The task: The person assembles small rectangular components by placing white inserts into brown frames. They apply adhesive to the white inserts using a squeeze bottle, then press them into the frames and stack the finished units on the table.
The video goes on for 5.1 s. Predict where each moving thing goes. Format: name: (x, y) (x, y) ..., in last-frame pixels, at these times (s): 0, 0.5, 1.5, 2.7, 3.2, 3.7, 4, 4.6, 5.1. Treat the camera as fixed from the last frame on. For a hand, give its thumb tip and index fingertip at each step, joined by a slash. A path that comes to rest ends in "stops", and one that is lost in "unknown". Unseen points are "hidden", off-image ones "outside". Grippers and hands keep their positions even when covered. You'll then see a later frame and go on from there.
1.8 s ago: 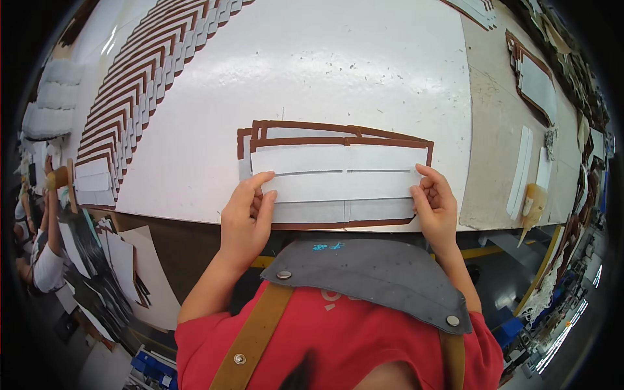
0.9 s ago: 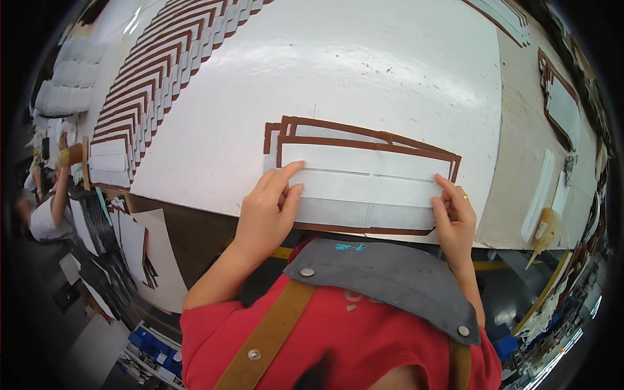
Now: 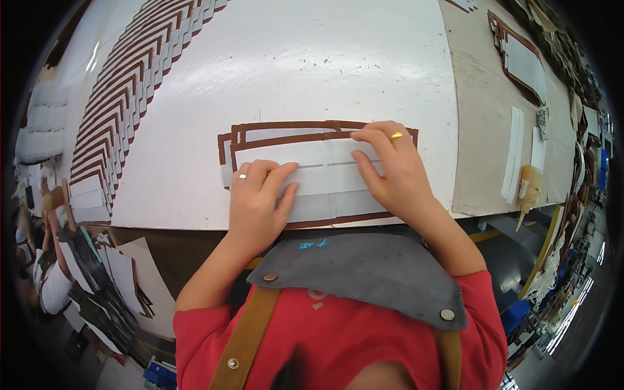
white slotted insert strip: (326, 167) (324, 167) (335, 166) (325, 168) (346, 93) outside outside outside outside
brown-edged grey panel: (328, 180) (327, 182) (332, 179) (325, 179) (339, 109) outside outside outside outside
left hand: (288, 184)/(292, 166) (303, 185)/(315, 168) (308, 186)/(325, 169) (239, 169)/(224, 141) (246, 77)/(238, 53) outside outside outside outside
right hand: (362, 153)/(360, 137) (339, 146)/(339, 138) (368, 177)/(351, 167) (348, 141)/(348, 137) (418, 108)/(418, 106) outside outside outside outside

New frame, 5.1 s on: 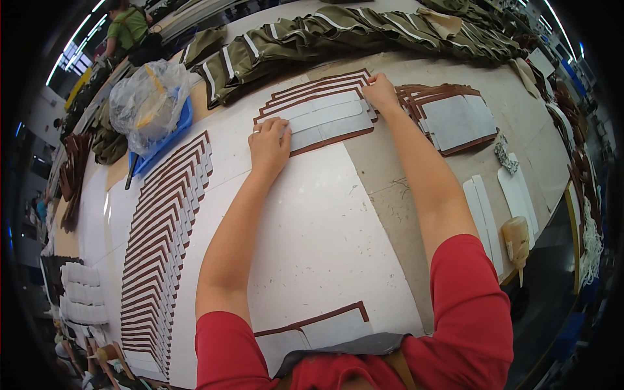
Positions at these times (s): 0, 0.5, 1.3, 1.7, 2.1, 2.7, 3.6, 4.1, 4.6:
white slotted insert strip: (484, 217) (484, 217) (482, 214) (481, 213) (481, 216) (481, 217) (425, 210) (272, 326) (312, 337)
left hand: (289, 131)/(287, 124) (287, 135)/(286, 121) (282, 147)/(278, 130) (286, 173)/(282, 154) (285, 173)/(279, 154) (287, 171)/(277, 150) (299, 316)/(299, 291) (246, 342)/(247, 342) (269, 364)/(260, 359)
right hand: (366, 88)/(371, 81) (357, 92)/(358, 86) (415, 123)/(415, 123) (462, 189)/(463, 188) (464, 189)/(463, 187) (468, 188)/(467, 187) (449, 208)/(442, 210) (350, 302)/(345, 281) (375, 331)/(370, 316)

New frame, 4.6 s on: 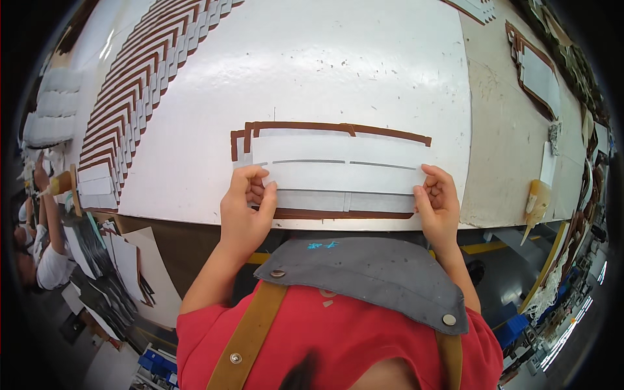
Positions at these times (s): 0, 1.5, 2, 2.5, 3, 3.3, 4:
left hand: (271, 187)/(264, 175) (268, 178)/(273, 149) (274, 171)/(277, 147) (319, 170)/(326, 157) (326, 148)/(333, 126) (330, 141)/(335, 125) (329, 139)/(332, 132)
right hand: (416, 191)/(421, 168) (412, 187)/(412, 161) (420, 168)/(421, 153) (378, 141)/(378, 130) (377, 139)/(378, 134) (368, 135)/(370, 131) (369, 140)/(373, 137)

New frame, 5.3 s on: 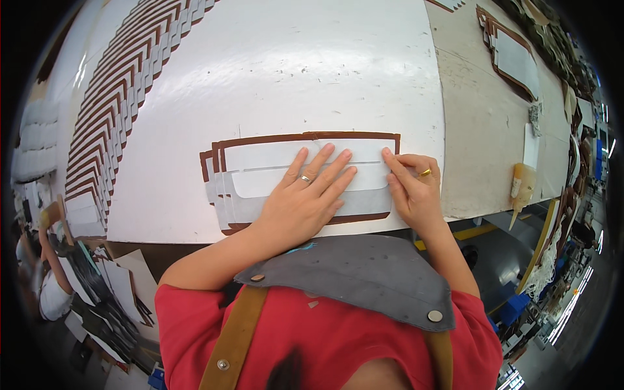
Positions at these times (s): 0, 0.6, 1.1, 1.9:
left hand: (336, 203)/(353, 171) (259, 181)/(267, 145) (239, 176)/(246, 161) (230, 163)/(213, 129)
right hand: (392, 176)/(386, 154) (391, 175)/(388, 155) (334, 139)/(331, 136) (348, 142)/(354, 131)

